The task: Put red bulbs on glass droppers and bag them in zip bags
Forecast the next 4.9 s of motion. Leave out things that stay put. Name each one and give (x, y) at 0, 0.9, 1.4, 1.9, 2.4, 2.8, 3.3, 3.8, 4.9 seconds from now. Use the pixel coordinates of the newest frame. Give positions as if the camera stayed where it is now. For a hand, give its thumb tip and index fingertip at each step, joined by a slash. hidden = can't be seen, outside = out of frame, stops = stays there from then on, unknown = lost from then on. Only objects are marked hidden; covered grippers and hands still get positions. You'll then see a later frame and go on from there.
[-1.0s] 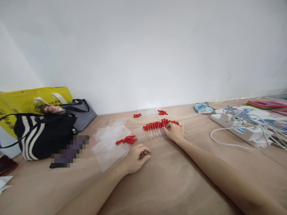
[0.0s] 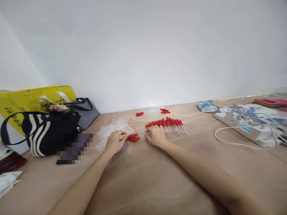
red rubber bulb: (122, 137) (136, 139) (146, 148) (146, 145) (147, 144) (147, 147) (148, 152) (149, 150) (147, 125)
glass dropper tube: hidden (150, 140) (156, 148) (156, 144) (156, 142) (155, 147) (157, 150) (156, 150) hidden
left hand: (125, 136)/(125, 135) (136, 141)/(138, 140) (149, 149)/(151, 149) (147, 146)/(149, 145) (148, 145)/(150, 146) (149, 147)/(151, 149) (152, 152)/(152, 155) (151, 151)/(153, 154) (130, 137)/(132, 136)
right hand: (147, 135)/(148, 134) (160, 141)/(161, 142) (163, 151)/(164, 147) (162, 144)/(163, 146) (161, 144)/(162, 146) (160, 147)/(161, 150) (161, 149)/(161, 153) (160, 151)/(160, 157) (148, 131)/(148, 130)

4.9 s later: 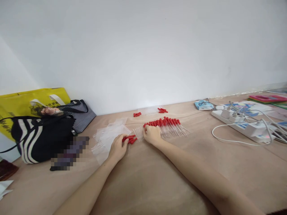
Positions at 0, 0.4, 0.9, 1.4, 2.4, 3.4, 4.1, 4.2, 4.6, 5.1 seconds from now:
red rubber bulb: (125, 139) (124, 139) (142, 147) (143, 149) (145, 152) (148, 152) (144, 127) stops
glass dropper tube: hidden hidden (152, 140) (158, 147) (155, 151) (153, 154) hidden hidden hidden hidden
red rubber bulb: hidden hidden hidden hidden hidden hidden hidden hidden (129, 142) (136, 142)
left hand: (127, 139)/(129, 138) (127, 138)/(128, 137) (140, 149)/(143, 148) (145, 150)/(147, 150) (149, 152)/(149, 154) (149, 151)/(150, 152) (132, 143)/(131, 138) (132, 143)/(131, 140) (132, 142)/(132, 142) (135, 144)/(135, 144)
right hand: (145, 132)/(146, 131) (142, 132)/(143, 133) (157, 140)/(161, 143) (161, 148)/(164, 147) (159, 151)/(159, 154) (158, 155)/(157, 158) (145, 132)/(144, 129) (143, 132)/(143, 130) (142, 132)/(143, 133) (142, 132)/(143, 134)

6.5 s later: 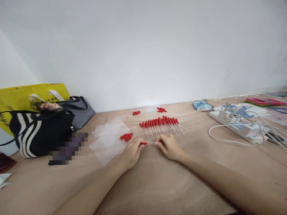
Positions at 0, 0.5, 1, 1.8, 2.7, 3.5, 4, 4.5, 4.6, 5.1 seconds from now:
red rubber bulb: (143, 143) (144, 143) (145, 147) (146, 146) (139, 125) (136, 125) stops
glass dropper tube: (152, 142) (152, 142) (152, 147) (151, 147) hidden hidden (140, 133) stops
red rubber bulb: hidden hidden hidden hidden hidden (126, 138) (141, 149) (144, 144) (144, 144) (145, 147)
glass dropper tube: hidden hidden hidden hidden hidden hidden (160, 138) (155, 143) (154, 143) (153, 147)
left hand: (143, 145)/(146, 145) (143, 144)/(146, 145) (147, 148)/(147, 152) (147, 148)/(148, 151) (128, 139)/(128, 137) (128, 139)/(128, 139) (143, 148)/(145, 146) (144, 146)/(146, 147) (145, 146)/(147, 146) (147, 147)/(148, 150)
right hand: (157, 143)/(158, 145) (157, 143)/(154, 144) (156, 148)/(155, 150) (155, 149)/(152, 150) (139, 132)/(139, 132) (137, 132)/(139, 133) (165, 141)/(160, 140) (160, 147)/(158, 148) (160, 147)/(158, 149) (158, 150)/(155, 151)

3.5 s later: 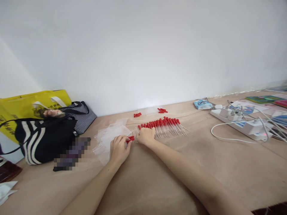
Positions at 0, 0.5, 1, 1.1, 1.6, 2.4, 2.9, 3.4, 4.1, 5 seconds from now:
red rubber bulb: (128, 140) (144, 151) (147, 147) (147, 146) (148, 149) (148, 155) (149, 150) (146, 152) (139, 127) (140, 127)
glass dropper tube: hidden (162, 139) (157, 145) (157, 145) (156, 149) (156, 153) (155, 151) (154, 151) hidden hidden
red rubber bulb: hidden hidden hidden hidden hidden hidden hidden hidden (127, 140) (134, 140)
left hand: (131, 141)/(130, 142) (146, 150)/(148, 148) (147, 148)/(149, 148) (147, 147)/(150, 148) (150, 149)/(151, 152) (152, 155)/(152, 157) (150, 152)/(152, 154) (146, 150)/(146, 154) (130, 141)/(129, 140) (134, 142)/(136, 141)
right hand: (139, 134)/(141, 134) (168, 142)/(163, 141) (163, 148)/(161, 150) (163, 148)/(161, 150) (161, 152)/(158, 152) (161, 153)/(159, 155) (160, 153)/(157, 154) (159, 152)/(157, 153) (142, 132)/(142, 132) (150, 138)/(151, 137)

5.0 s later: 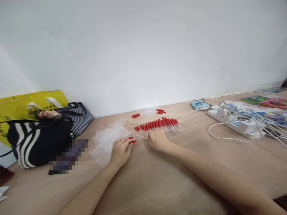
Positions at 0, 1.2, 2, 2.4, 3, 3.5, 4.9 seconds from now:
red rubber bulb: (133, 142) (146, 146) (146, 151) (145, 152) (148, 153) (142, 148) (136, 129)
glass dropper tube: (143, 137) (154, 144) (154, 150) (154, 150) (153, 153) (152, 150) hidden
left hand: (132, 144)/(135, 142) (144, 148)/(148, 145) (149, 151)/(149, 153) (150, 152)/(149, 155) (150, 154)/(151, 156) (144, 148)/(144, 145) (126, 141)/(130, 138)
right hand: (149, 139)/(150, 138) (160, 145)/(161, 148) (158, 150)/(159, 153) (159, 150)/(160, 153) (156, 152)/(156, 155) (156, 152)/(154, 152) (136, 136)/(140, 137)

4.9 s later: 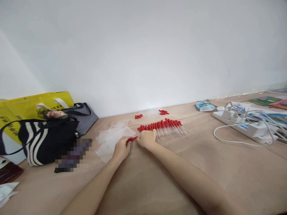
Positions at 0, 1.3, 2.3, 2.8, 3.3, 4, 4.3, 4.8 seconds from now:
red rubber bulb: (130, 140) (149, 150) (149, 151) (149, 156) (147, 149) (142, 128) hidden hidden
glass dropper tube: hidden (160, 150) (157, 151) (157, 154) (155, 153) (144, 134) hidden hidden
left hand: (129, 142)/(133, 139) (149, 150)/(152, 152) (151, 151)/(152, 155) (153, 155)/(154, 159) (146, 149)/(148, 146) (134, 143)/(137, 139) (135, 143)/(136, 140) (132, 144)/(133, 144)
right hand: (139, 137)/(142, 138) (165, 149)/(168, 150) (161, 152)/(162, 156) (161, 153)/(160, 157) (160, 155)/(159, 157) (145, 133)/(145, 134) (140, 135)/(142, 136) (143, 136)/(143, 137)

